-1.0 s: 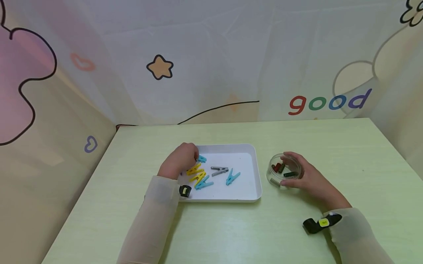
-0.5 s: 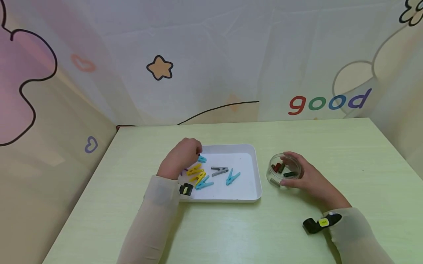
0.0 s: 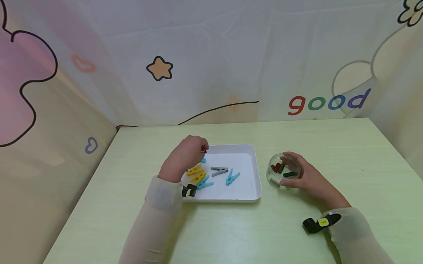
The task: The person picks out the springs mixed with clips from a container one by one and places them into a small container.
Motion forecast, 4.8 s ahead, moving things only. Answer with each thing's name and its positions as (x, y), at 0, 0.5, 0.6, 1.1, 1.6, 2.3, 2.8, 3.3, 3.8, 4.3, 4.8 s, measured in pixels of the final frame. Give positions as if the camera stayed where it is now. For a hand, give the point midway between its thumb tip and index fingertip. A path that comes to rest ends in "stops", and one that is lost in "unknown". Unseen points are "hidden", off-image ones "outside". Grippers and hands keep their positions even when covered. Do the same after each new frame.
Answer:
small reddish-brown spring: (204, 150) (214, 151) (216, 151) (226, 153) (234, 153) (245, 155) (252, 156) (260, 157) (267, 160) (272, 162) hidden
left hand: (209, 151) (219, 151) (221, 151) (230, 153) (239, 154) (250, 155) (256, 156) (264, 158) (270, 160) (275, 162) unknown

